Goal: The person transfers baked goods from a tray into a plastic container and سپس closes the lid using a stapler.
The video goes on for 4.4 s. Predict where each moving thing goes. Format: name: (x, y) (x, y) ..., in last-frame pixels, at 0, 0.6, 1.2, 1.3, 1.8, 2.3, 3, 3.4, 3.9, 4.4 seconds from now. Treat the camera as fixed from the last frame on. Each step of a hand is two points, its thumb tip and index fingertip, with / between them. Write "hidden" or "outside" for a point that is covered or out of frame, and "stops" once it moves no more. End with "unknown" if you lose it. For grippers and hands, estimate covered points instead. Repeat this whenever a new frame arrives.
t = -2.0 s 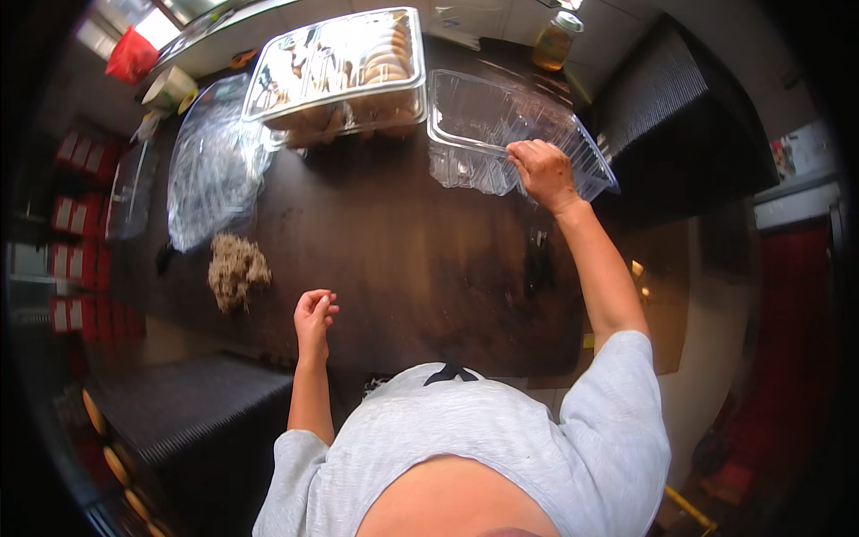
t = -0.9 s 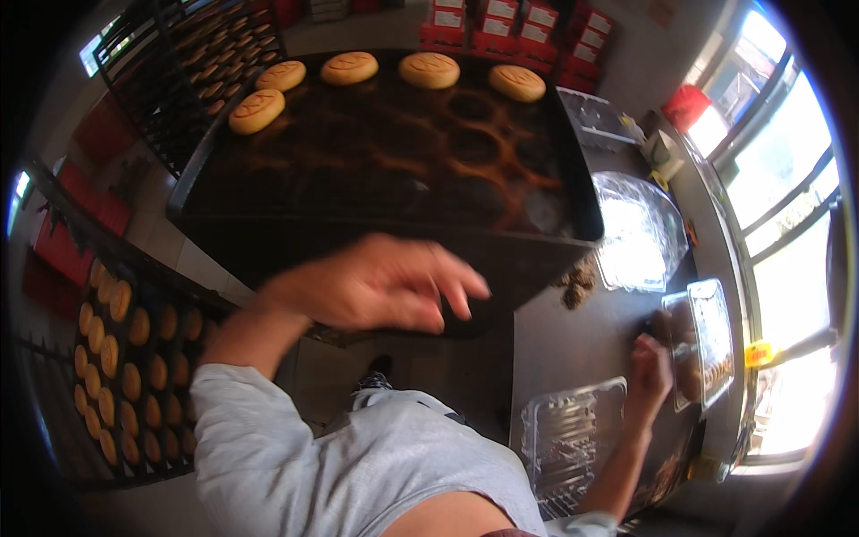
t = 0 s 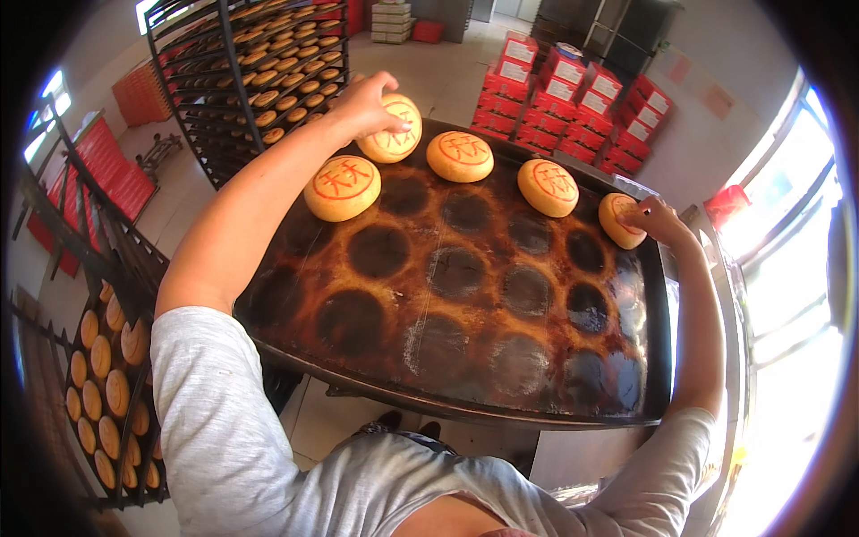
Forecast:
round stamped pastry: (342, 187) (348, 199) (351, 205) (356, 179) (405, 155) (420, 163) outside (593, 535) outside outside
round stamped pastry: (389, 128) (347, 164) (357, 171) (360, 142) (403, 128) (400, 121) (629, 490) (578, 536) outside outside
round stamped pastry: (459, 156) (459, 156) (459, 156) (459, 156) (451, 170) (467, 184) outside outside outside outside
round stamped pastry: (548, 187) (548, 193) (524, 194) (503, 159) (473, 150) (503, 164) outside outside outside outside
round stamped pastry: (621, 220) (568, 178) (531, 172) (505, 137) (473, 127) (524, 136) outside outside outside outside
left hand: (396, 126)/(389, 86) (358, 159)/(349, 151) (369, 173)/(353, 133) (366, 129)/(349, 119) (400, 105)/(411, 116) (376, 90)/(410, 102) (651, 512)/(652, 503) outside/(601, 532) outside outside
right hand: (618, 220)/(640, 209) (574, 158)/(575, 165) (534, 145)/(543, 139) (520, 111)/(506, 121) (486, 95)/(465, 114) (560, 116)/(513, 115) outside outside outside outside

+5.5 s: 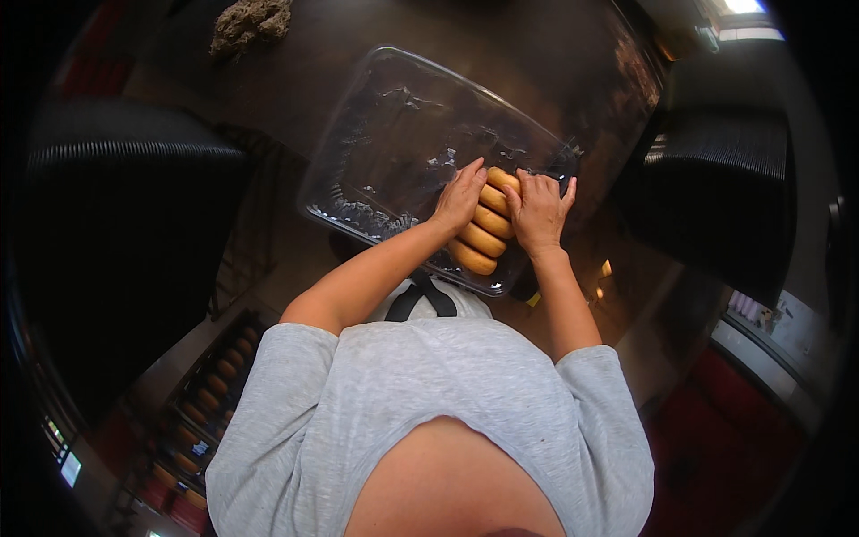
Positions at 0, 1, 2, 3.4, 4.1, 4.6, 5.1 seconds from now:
dark metal baking tray: hidden (198, 479) (211, 469) (47, 301) (37, 285) stops
round stamped pastry: hidden (287, 518) outside (70, 400) (72, 377) (57, 421) (388, 156)
round stamped pastry: hidden (235, 492) (278, 511) (55, 359) (56, 357) hidden (546, 158)
round stamped pastry: hidden (183, 454) (207, 466) (37, 295) stops
round stamped pastry: hidden (138, 419) (136, 438) (30, 215) stops
round stamped pastry: hidden (264, 531) outside (51, 353) stops
round stamped pastry: hidden (218, 510) (240, 515) (37, 310) stops
round stamped pastry: hidden (176, 480) (186, 483) (27, 252) stops
round stamped pastry: hidden outside outside (36, 324) stops
round stamped pastry: hidden (208, 524) (215, 520) (26, 281) stops
left hand: (486, 175)/(484, 162) (301, 450)/(296, 445) (266, 510)/(249, 497) (94, 440)/(88, 431) (74, 379)/(59, 369) unknown
right hand: (508, 188)/(522, 172) (171, 422)/(178, 417) (186, 479)/(184, 474) unknown

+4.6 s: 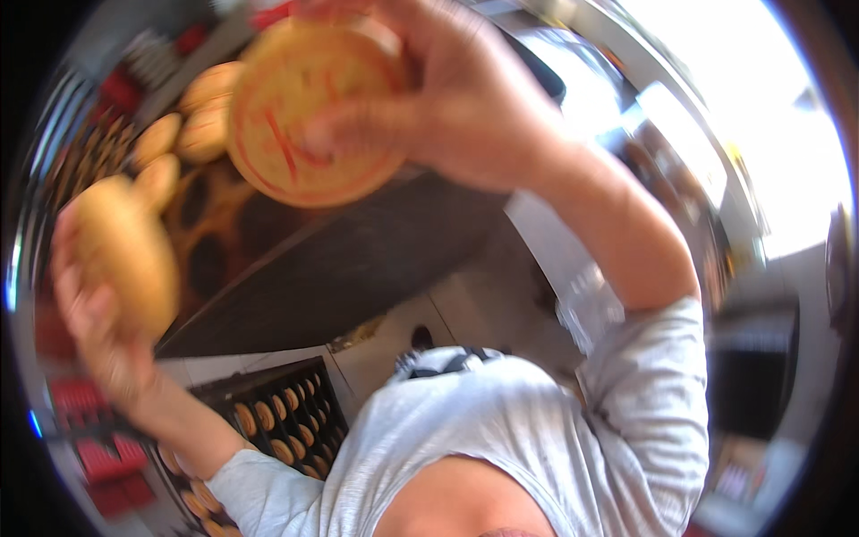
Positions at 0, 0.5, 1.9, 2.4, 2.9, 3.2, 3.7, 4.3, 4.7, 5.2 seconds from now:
round stamped pastry: (123, 258) (627, 290) (669, 329) stops
round stamped pastry: (319, 113) (700, 310) (666, 325) (669, 322) stops
round stamped pastry: (332, 105) (332, 105) (332, 105) (349, 112) (433, 26) (725, 147) (656, 325) (644, 323) (638, 326) (638, 332)
round stamped pastry: (463, 59) (463, 59) (463, 59) (463, 59) (565, 38) (657, 268) (626, 337) (626, 336) (626, 345) (626, 345)
left hand: (121, 278)/(105, 196) (657, 278)/(656, 280) (695, 318)/(697, 305) (346, 111)/(315, 83) (412, 52)/outside (703, 152)/(737, 134) (652, 320)/(663, 324) (640, 325)/(645, 325) (703, 185)/(711, 176) (426, 18)/outside
right hand: (341, 131)/(337, 31) (711, 305)/(706, 301) (665, 330)/(670, 320) (562, 69)/(559, 46) (552, 63)/(599, 26) (655, 277)/(676, 278) (618, 342)/(633, 343) (629, 333)/(641, 332) stops

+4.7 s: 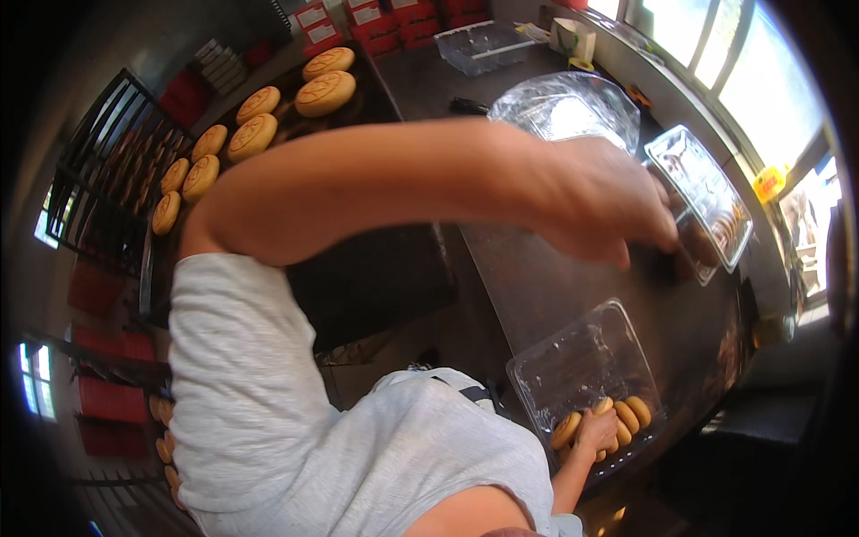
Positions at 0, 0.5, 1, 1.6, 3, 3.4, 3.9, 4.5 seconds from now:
round stamped pastry: (325, 93) (343, 89) (633, 169) (612, 396) hidden hidden hidden hidden
round stamped pastry: (165, 212) (165, 212) (165, 212) (165, 212) (165, 212) (165, 212) (165, 212) (168, 231)
round stamped pastry: (200, 177) (200, 177) (200, 177) (200, 177) (200, 177) (200, 177) (208, 177) (166, 215)
round stamped pastry: (327, 63) (327, 63) hidden hidden (332, 67) (318, 75) (247, 77) (231, 111)
left hand: (617, 250)/(643, 234) (340, 90)/(336, 68) (591, 164)/(632, 143) (614, 394)/(618, 395) (183, 172)/(176, 178) (172, 180)/(163, 179) (212, 177)/(196, 145) (166, 209)/(162, 207)
right hand: (589, 412)/(607, 415) (597, 411)/(615, 417) (585, 411)/(601, 409) (577, 407)/(594, 408) (339, 64)/(374, 46) (329, 73)/(357, 54) (255, 64)/(268, 64) (231, 108)/(253, 83)

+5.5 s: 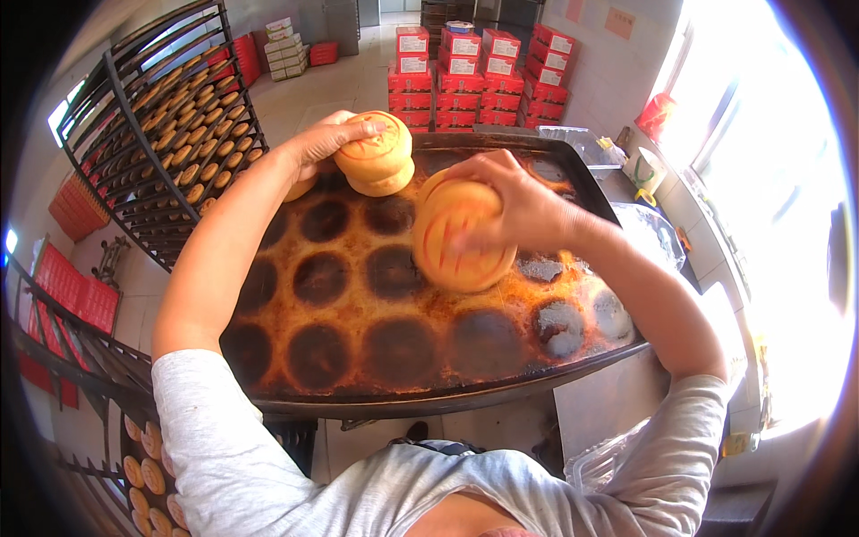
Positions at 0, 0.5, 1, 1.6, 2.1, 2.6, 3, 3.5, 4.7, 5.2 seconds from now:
round stamped pastry: (377, 166) (428, 188) (427, 223) (587, 400) (636, 460) hidden hidden hidden (578, 473) (578, 473)
round stamped pastry: (372, 145) (422, 163) (432, 188) (678, 286) (632, 466) hidden hidden hidden (572, 475) (572, 475)
round stamped pastry: hidden hidden (501, 253) (618, 396) (652, 446) (637, 440) (635, 438) (624, 438) (622, 435) (628, 440)
round stamped pastry: (298, 184) (298, 184) (298, 184) (298, 184) (298, 184) (298, 184) (298, 184) (298, 184) (230, 142) (691, 403)
round stamped pastry: (383, 183) (431, 209) hidden hidden (638, 450) (595, 465) (592, 466) hidden (587, 465) (587, 465)
round stamped pastry: hidden hidden (515, 241) (630, 401) (658, 452) (629, 445) (624, 443) (614, 446) (610, 445) (615, 452)
round stamped pastry: (464, 235) (487, 260) (528, 211) (719, 381) (670, 460) (622, 451) (617, 449) (607, 453) (600, 452) (604, 461)
left hand: (388, 126)/(388, 132) (435, 133)/(440, 153) (443, 141)/(429, 151) (722, 314)/(722, 251) (633, 471)/(661, 457) (589, 482)/(606, 484) (587, 485)/(599, 486) (577, 489)/(584, 489) (229, 143)/(229, 130) (661, 396)/(642, 341)
right hand: (459, 246)/(448, 184) (486, 259)/(480, 201) (544, 178)/(515, 192) (764, 373)/(746, 328) (681, 458)/(667, 452) (621, 449)/(639, 442) (613, 452)/(633, 441) (610, 450)/(632, 433) (605, 456)/(632, 446) (623, 450)/(626, 450)

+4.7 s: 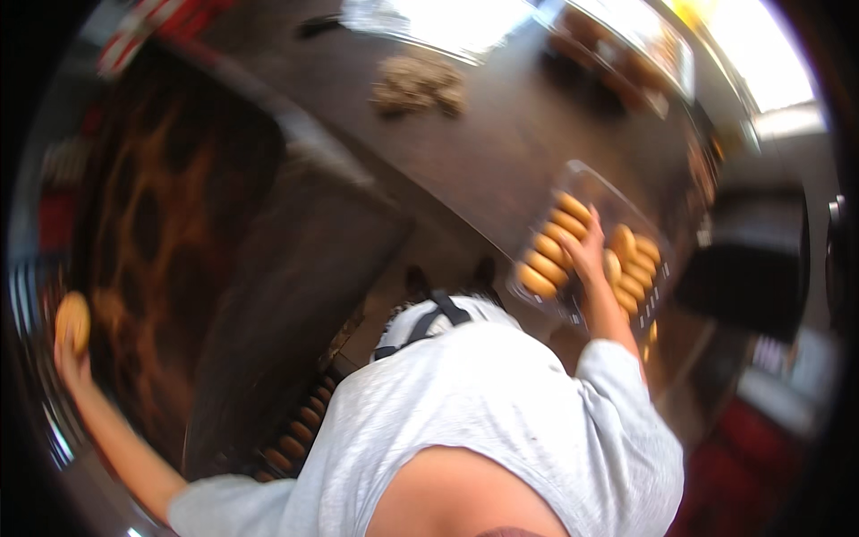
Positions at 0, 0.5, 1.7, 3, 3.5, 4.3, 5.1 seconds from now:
round stamped pastry: (574, 207) (589, 209) (599, 208) (608, 203) stops
round stamped pastry: (72, 326) (376, 281) (536, 224) (559, 224) (556, 258) (569, 201) (559, 224)
round stamped pastry: (568, 223) (578, 232) (578, 232) (611, 220) (626, 224) (663, 217) (663, 217)
round stamped pastry: (560, 236) (570, 246) (570, 246) (577, 240) (574, 234) (578, 237) (592, 231)
left hand: (77, 317)/(72, 307) (392, 287)/(351, 156) (548, 213)/(539, 197) (577, 213)/(573, 207) (566, 271)/(565, 237) (591, 206)/(580, 189) (573, 230)/(567, 209)
right hand: (570, 239)/(601, 210) (591, 220)/(598, 215) (583, 262)/(588, 218) (577, 248)/(591, 234) (580, 249)/(590, 234) (582, 246)/(593, 237) (613, 235)/(596, 221)

